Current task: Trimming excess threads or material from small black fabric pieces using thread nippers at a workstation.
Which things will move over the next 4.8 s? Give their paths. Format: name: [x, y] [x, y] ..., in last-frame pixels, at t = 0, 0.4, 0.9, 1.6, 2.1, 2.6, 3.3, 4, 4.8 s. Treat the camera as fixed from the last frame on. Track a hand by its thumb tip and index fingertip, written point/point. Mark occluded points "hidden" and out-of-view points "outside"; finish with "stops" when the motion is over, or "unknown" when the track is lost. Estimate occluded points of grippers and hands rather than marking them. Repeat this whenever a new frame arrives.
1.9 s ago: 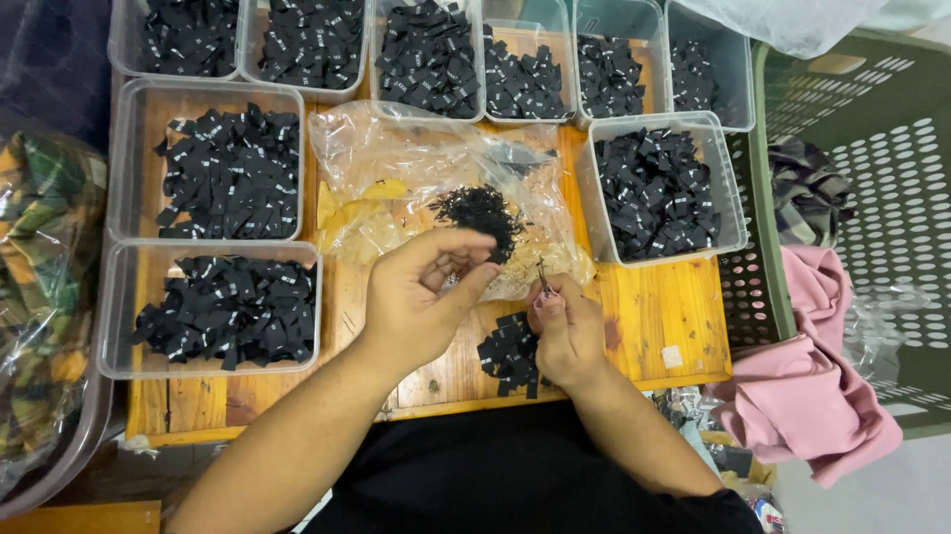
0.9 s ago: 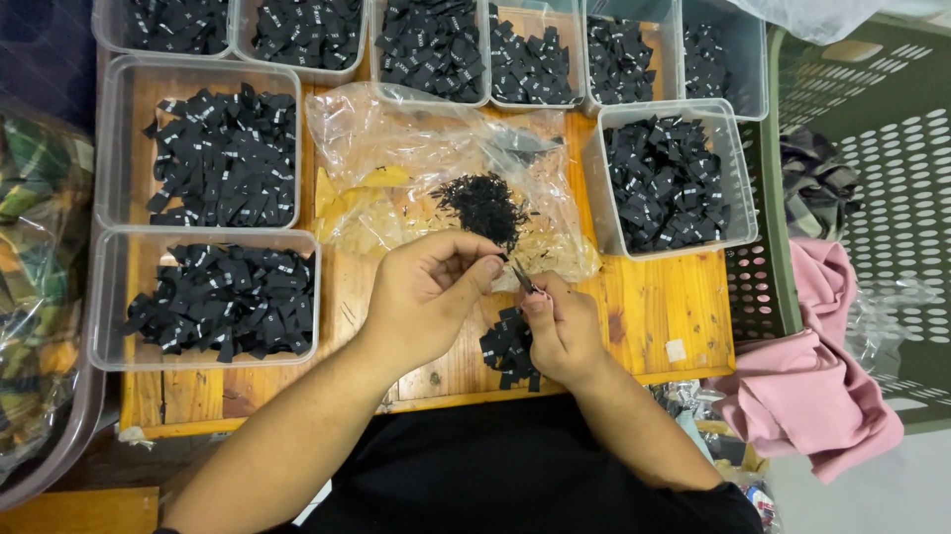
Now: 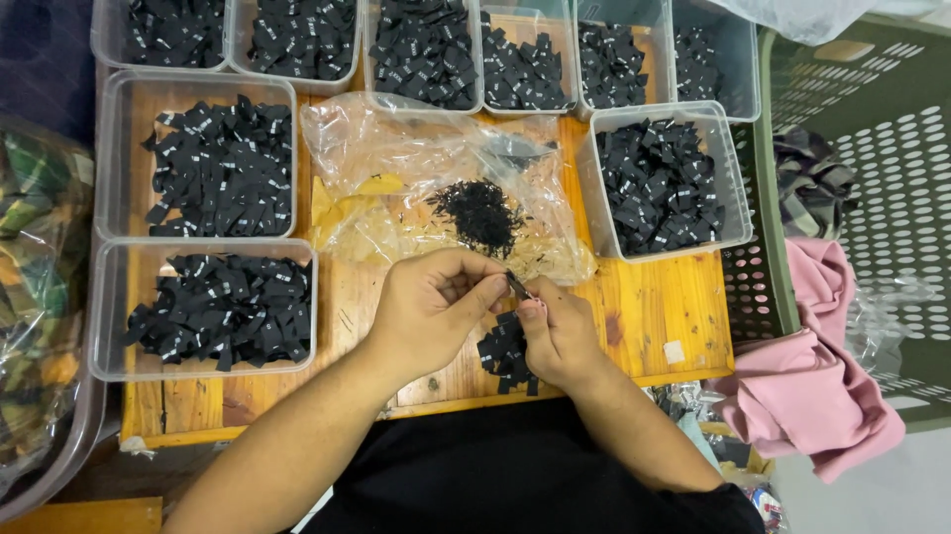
thread nippers: [522, 289] [519, 288] [518, 291] [515, 289] [552, 280] [529, 287] [518, 287] stops
left hand: [500, 279]/[506, 277] [501, 280]/[505, 278] [499, 280]/[506, 280] [496, 283]/[505, 281] [484, 270]/[498, 259] [488, 272]/[497, 263] [498, 278]/[504, 273] stops
right hand: [531, 296]/[519, 309] [529, 296]/[520, 311] [525, 299]/[518, 311] [524, 296]/[516, 310] [563, 287]/[534, 309] [538, 291]/[526, 309] [524, 296]/[519, 306] stops

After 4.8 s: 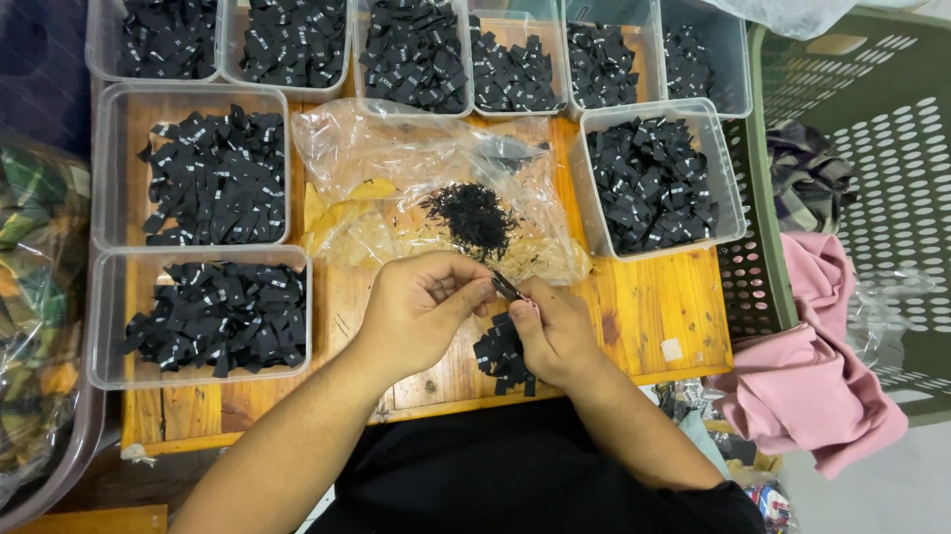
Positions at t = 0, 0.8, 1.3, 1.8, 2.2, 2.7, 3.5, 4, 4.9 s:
thread nippers: [508, 289] [509, 289] [508, 289] [518, 287] [530, 284] [529, 282] [526, 279] [524, 281] [506, 282]
small black fabric label: [489, 277] [493, 279] [490, 279] [493, 278] [485, 265] [477, 270] [482, 259] stops
left hand: [486, 283]/[494, 276] [486, 283]/[495, 278] [488, 286]/[495, 283] [486, 285]/[493, 278] [480, 272]/[486, 253] [472, 268]/[482, 252] [472, 264]/[476, 248] [478, 265]/[482, 245] [478, 266]/[483, 262]
right hand: [518, 297]/[513, 311] [523, 296]/[515, 311] [519, 297]/[511, 309] [529, 290]/[518, 308] [537, 291]/[522, 307] [537, 289]/[523, 309] [537, 287]/[521, 306] [533, 288]/[518, 304] [518, 291]/[509, 298]

